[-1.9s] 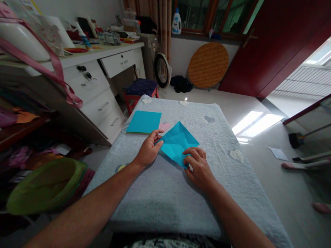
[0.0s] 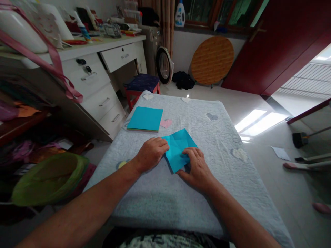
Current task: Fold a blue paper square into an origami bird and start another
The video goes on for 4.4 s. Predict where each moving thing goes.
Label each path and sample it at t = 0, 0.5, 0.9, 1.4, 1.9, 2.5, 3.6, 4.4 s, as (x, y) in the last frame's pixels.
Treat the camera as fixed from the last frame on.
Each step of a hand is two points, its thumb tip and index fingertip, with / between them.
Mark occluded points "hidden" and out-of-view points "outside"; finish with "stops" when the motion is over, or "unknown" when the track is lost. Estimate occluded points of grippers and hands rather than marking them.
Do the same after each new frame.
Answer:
left hand: (166, 149)/(166, 152) (166, 156)/(167, 158) (163, 152)/(164, 153) (163, 149)/(162, 152) (160, 150)/(161, 153) (163, 149)/(160, 152) (184, 179)/(183, 157) (184, 179)/(183, 157)
right hand: (179, 169)/(180, 156) (182, 161)/(181, 164) (186, 153)/(186, 155) (187, 151)/(187, 153) (187, 153)/(187, 154) (187, 150)/(189, 153) (190, 151)/(190, 144) (188, 151)/(185, 148)

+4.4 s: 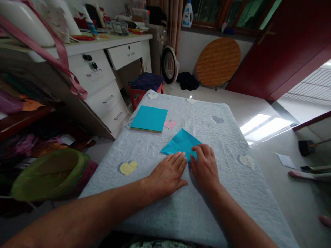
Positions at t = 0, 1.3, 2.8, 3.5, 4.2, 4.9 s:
left hand: (188, 184)/(187, 161) (166, 151)/(164, 153) (167, 172)/(168, 158) (169, 173)/(175, 158) (176, 178)/(176, 160) (181, 163)/(189, 146)
right hand: (193, 155)/(190, 152) (172, 171)/(170, 157) (170, 172)/(170, 156) (170, 173)/(172, 158) (195, 183)/(194, 164) (197, 161)/(195, 162)

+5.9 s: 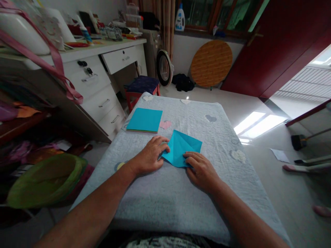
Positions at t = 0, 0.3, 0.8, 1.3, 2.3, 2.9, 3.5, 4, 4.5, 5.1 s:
left hand: (162, 158)/(169, 154) (162, 155)/(166, 156) (165, 159)/(166, 159) (168, 156)/(166, 156) (164, 154)/(162, 154) (183, 188)/(182, 164) (181, 191)/(179, 162) (181, 190)/(177, 160) (181, 188)/(176, 159) (182, 180)/(177, 158)
right hand: (188, 167)/(184, 166) (186, 166)/(184, 167) (185, 162)/(183, 166) (188, 156)/(189, 157) (189, 153)/(191, 145) stops

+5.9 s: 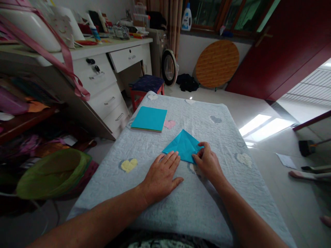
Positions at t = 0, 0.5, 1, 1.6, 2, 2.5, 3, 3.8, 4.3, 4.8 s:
left hand: (184, 179)/(181, 158) (184, 178)/(181, 157) (179, 171)/(179, 156) (166, 150)/(165, 151) (164, 150)/(162, 151) (157, 149)/(164, 148) (164, 152)/(162, 151) (167, 166)/(171, 156) (165, 172)/(168, 154) (165, 167)/(167, 153)
right hand: (195, 155)/(197, 147) (196, 154)/(195, 148) (181, 164)/(176, 161) (176, 168)/(172, 157) (171, 172)/(169, 157) stops

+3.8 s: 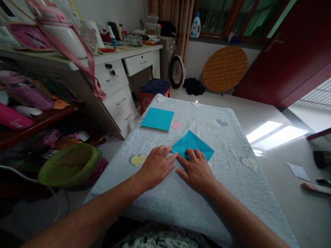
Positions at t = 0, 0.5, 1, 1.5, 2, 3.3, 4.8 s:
left hand: (173, 163)/(177, 154) (171, 169)/(174, 153) (171, 164)/(174, 151) (179, 170)/(180, 157) (178, 171)/(179, 157) (175, 150)/(179, 153) (174, 160)/(180, 158)
right hand: (176, 169)/(175, 154) (176, 169)/(175, 153) (176, 169)/(176, 154) (186, 174)/(186, 159) (204, 181)/(203, 168) (204, 164)/(200, 166) (195, 162)/(197, 167)

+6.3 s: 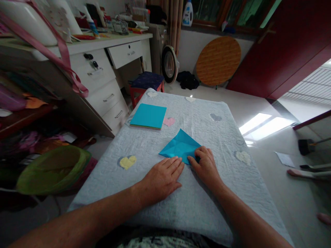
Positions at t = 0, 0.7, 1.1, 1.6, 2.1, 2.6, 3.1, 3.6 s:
left hand: (182, 185)/(185, 166) (182, 185)/(184, 166) (181, 185)/(183, 164) (182, 184)/(184, 164) (182, 183)/(184, 164) (183, 182)/(184, 163) (172, 172)/(174, 159) (165, 154)/(164, 154)
right hand: (189, 156)/(193, 161) (191, 156)/(194, 160) (194, 155)/(195, 160) (194, 154)/(195, 160) (193, 156)/(193, 156) (186, 169)/(179, 162) (178, 172)/(176, 163) (173, 173)/(171, 159)

